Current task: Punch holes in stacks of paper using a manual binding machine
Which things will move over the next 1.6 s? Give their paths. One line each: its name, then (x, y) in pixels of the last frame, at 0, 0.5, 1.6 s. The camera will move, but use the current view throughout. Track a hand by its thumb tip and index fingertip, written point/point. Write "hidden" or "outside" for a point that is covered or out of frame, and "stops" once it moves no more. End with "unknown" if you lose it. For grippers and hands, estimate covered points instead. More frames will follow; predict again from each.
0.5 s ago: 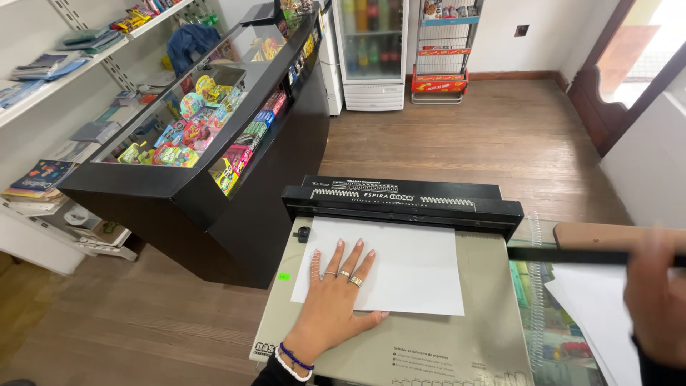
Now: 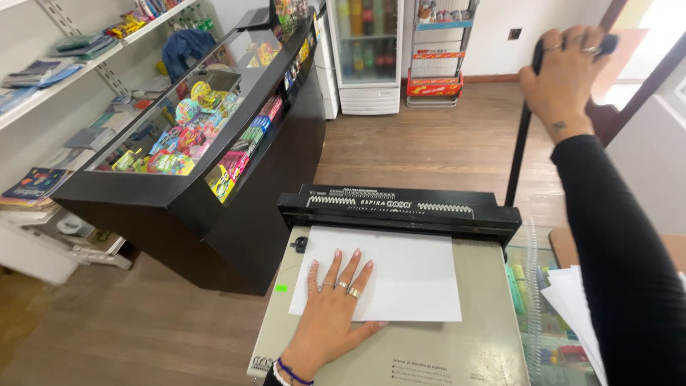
white paper stack: (379, 274) (382, 273) (618, 349)
left hand: (387, 321)/(370, 262) (365, 318)/(382, 273) outside/(425, 322)
right hand: (527, 70)/(550, 41) (508, 84)/(523, 62) outside

